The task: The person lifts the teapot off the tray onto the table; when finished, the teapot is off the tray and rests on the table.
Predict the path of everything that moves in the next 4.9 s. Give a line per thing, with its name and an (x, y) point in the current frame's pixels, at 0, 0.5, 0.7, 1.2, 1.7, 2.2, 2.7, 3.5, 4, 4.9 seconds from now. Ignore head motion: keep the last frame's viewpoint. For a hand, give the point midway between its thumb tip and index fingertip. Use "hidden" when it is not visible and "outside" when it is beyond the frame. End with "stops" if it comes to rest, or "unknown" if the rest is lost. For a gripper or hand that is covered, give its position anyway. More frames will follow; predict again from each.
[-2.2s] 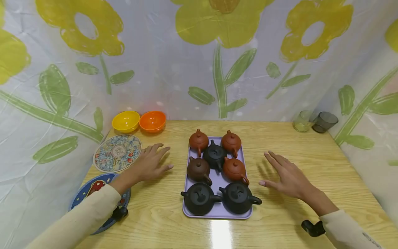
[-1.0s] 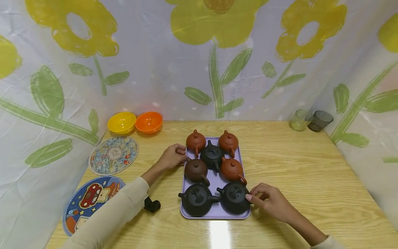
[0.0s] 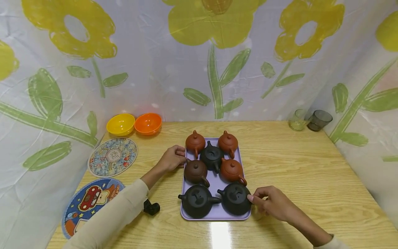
black clay teapot: (236, 199) (242, 198) (243, 198) (248, 189) (252, 165) (256, 154) (260, 146) (252, 137) stops
right hand: (245, 200) (250, 197) (252, 195) (259, 186) (263, 165) (265, 153) (267, 144) (257, 136) (255, 134) (265, 132)

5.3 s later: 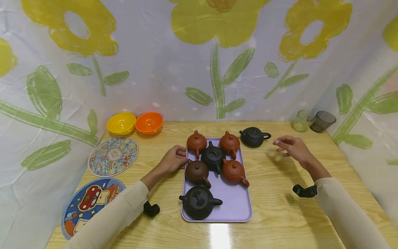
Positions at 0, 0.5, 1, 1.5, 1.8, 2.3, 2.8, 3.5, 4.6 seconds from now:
red clay teapot: (233, 172) (233, 172) (233, 172) (233, 172) (233, 172) (233, 171) (234, 174) (239, 172) (250, 161)
right hand: (269, 141) (255, 160) (241, 180) (240, 183) (237, 183) (236, 180) (239, 180) (244, 177) (257, 164)

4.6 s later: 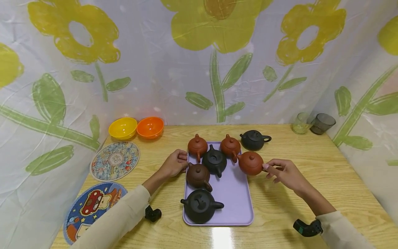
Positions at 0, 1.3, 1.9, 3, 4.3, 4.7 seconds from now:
red clay teapot: (251, 163) (260, 158) stops
right hand: (257, 167) (266, 159) (265, 157) (272, 150) (238, 180) (222, 193)

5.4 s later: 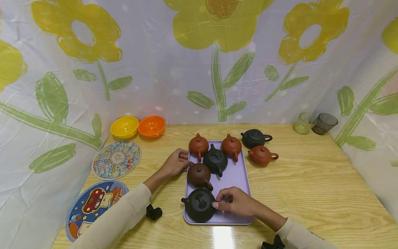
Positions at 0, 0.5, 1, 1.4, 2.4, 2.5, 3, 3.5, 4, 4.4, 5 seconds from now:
black clay teapot: (200, 205) (200, 205) (204, 206) (210, 206) (242, 193) (245, 191) (257, 188) (264, 182) (265, 179) stops
right hand: (210, 204) (211, 206) (215, 204) (221, 203) (253, 190) (256, 189) (267, 184) (272, 180) (274, 177) (273, 176) (274, 173)

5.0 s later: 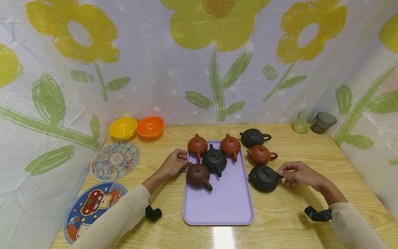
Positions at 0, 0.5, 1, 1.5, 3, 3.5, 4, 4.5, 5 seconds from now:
dark brown clay teapot: (198, 175) (198, 175) (198, 175) (198, 175) (199, 176) (200, 177) (201, 178) (207, 180) (221, 186)
right hand: (273, 172) (270, 163) (241, 171) (216, 178) (200, 186) (202, 186) (205, 185) (214, 187) (229, 190)

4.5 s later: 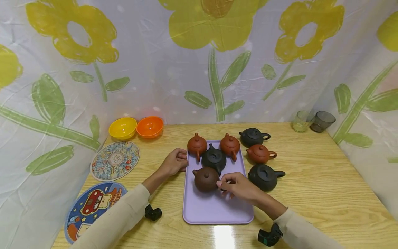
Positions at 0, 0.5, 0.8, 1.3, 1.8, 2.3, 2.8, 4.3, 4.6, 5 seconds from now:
dark brown clay teapot: (206, 179) (220, 185) (229, 189) (244, 196) (263, 201) (269, 204) stops
right hand: (213, 186) (229, 189) (240, 192) (255, 197) (274, 201) (282, 203) (282, 202) (270, 171) (249, 162) (225, 154)

